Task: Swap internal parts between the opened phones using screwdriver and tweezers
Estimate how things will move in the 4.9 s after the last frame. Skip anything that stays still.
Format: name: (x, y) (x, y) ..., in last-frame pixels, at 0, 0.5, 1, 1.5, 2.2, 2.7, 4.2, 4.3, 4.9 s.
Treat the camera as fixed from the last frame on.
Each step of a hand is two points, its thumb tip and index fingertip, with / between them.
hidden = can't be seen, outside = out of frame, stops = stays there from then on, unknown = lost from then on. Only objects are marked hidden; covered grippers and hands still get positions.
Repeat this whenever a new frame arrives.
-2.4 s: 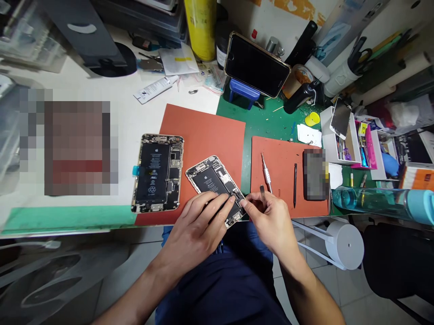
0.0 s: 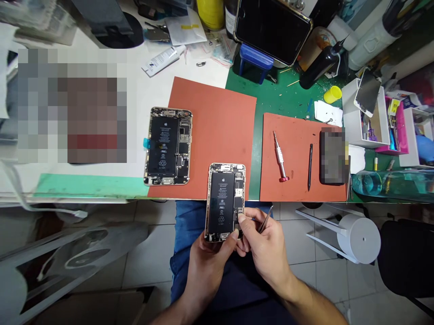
left hand: (240, 232)/(238, 240) (239, 229)/(238, 247) (240, 227)/(238, 239) (236, 223)/(236, 227) (235, 219)/(237, 220) (236, 214)/(238, 223) (242, 220)/(238, 215) (243, 222)/(237, 218) (243, 222)/(240, 223)
right hand: (240, 212)/(235, 219) (238, 217)/(238, 228) (238, 217)/(242, 228) (239, 218)/(234, 221) (240, 218)/(235, 219) (240, 218)/(242, 232) (244, 217)/(248, 214) (244, 216)/(248, 216) (242, 216)/(237, 212)

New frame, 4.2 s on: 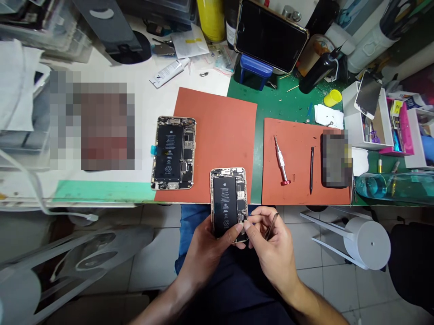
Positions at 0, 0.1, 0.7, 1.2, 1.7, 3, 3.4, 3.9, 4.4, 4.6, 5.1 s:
metal tweezers: (271, 227) (273, 224) (267, 228) (266, 229) (274, 218) (275, 208) (274, 208) (275, 208) stops
left hand: (245, 223)/(240, 218) (245, 225)/(240, 222) (246, 226)/(242, 226) (243, 225)/(241, 224) (244, 225)/(238, 223) (244, 227)/(234, 226) (244, 226)/(235, 225) (244, 225)/(236, 223) (245, 225)/(238, 220) stops
right hand: (247, 220)/(250, 217) (246, 219)/(250, 220) (244, 219)/(239, 216) (246, 222)/(238, 217) (264, 216)/(253, 215) (272, 210)/(274, 211) (272, 209)/(274, 209) (272, 210)/(275, 210) (273, 213)/(276, 211) stops

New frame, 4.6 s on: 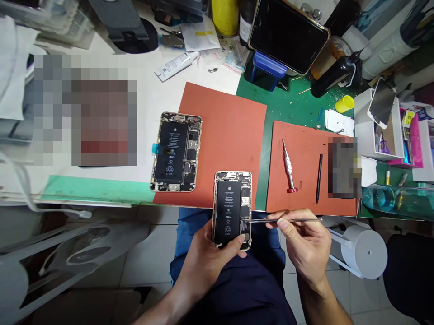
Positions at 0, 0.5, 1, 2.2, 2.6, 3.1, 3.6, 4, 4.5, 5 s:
metal tweezers: (283, 220) (284, 220) (302, 227) (256, 218) (256, 219) (253, 217) (256, 219) (274, 224) (266, 234) (265, 233)
right hand: (280, 222)/(282, 220) (281, 222)/(285, 219) (307, 220)/(296, 226) (255, 222)/(248, 230) (256, 221)/(247, 229) (255, 223)/(246, 229) (245, 225)/(249, 225) (258, 224)/(259, 229) (245, 237)/(251, 229) (244, 236)/(251, 229)

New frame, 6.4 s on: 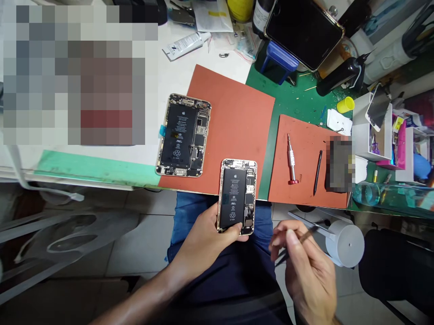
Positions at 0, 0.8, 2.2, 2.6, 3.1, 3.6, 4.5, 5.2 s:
metal tweezers: (298, 242) (294, 264) (295, 259) (286, 272) (287, 270) (286, 270) (298, 256) (287, 220)
left hand: (247, 222)/(246, 213) (261, 222)/(258, 217) (259, 218)/(254, 215) (256, 218)/(251, 214) (259, 219)/(254, 211) stops
right hand: (292, 235)/(274, 247) (273, 246)/(281, 243) (271, 242)/(281, 239) (266, 248)/(278, 244) (266, 246)/(277, 244) (266, 245)/(278, 244) (273, 240)/(284, 238) (269, 216)/(267, 216)

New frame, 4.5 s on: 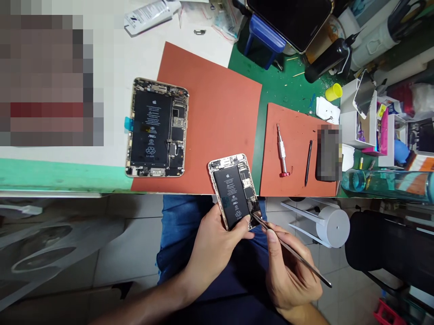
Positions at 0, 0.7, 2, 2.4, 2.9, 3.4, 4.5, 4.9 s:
metal tweezers: (292, 250) (280, 214) (280, 212) (279, 213) (279, 213) (278, 213) (306, 219) (259, 209)
left hand: (254, 213)/(244, 208) (254, 214)/(247, 207) (254, 211)/(248, 205) (256, 214)/(251, 209) (258, 220)/(252, 211) (248, 204)/(248, 203) (259, 215)/(246, 207) (241, 223)/(238, 214)
right hand: (266, 236)/(277, 234) (261, 212)/(259, 212) (258, 213)/(259, 217) (256, 213)/(258, 217) (256, 214)/(259, 215) (256, 214)/(258, 217) (307, 210)/(286, 221) (249, 215)/(240, 211)

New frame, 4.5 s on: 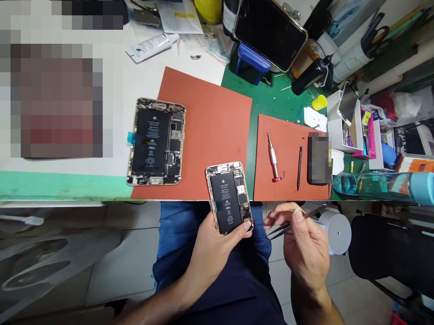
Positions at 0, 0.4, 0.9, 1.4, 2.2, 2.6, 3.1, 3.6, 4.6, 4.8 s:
metal tweezers: (295, 221) (251, 213) (237, 216) (233, 215) (232, 215) (231, 211) (280, 206) (255, 226) (236, 248) (235, 247)
left hand: (253, 219)/(241, 212) (235, 228)/(233, 219) (232, 230)/(234, 212) (231, 227)/(233, 211) (234, 226)/(235, 211) (234, 226)/(235, 209) (232, 223)/(232, 215) (234, 222)/(232, 213) stops
right hand: (296, 213)/(276, 224) (241, 219)/(233, 216) (236, 217)/(229, 223) (236, 213)/(232, 222) (242, 210)/(237, 215) (244, 209)/(236, 213) (288, 190)/(274, 211) (247, 221)/(233, 215) (246, 224)/(234, 219) (236, 225)/(235, 218)

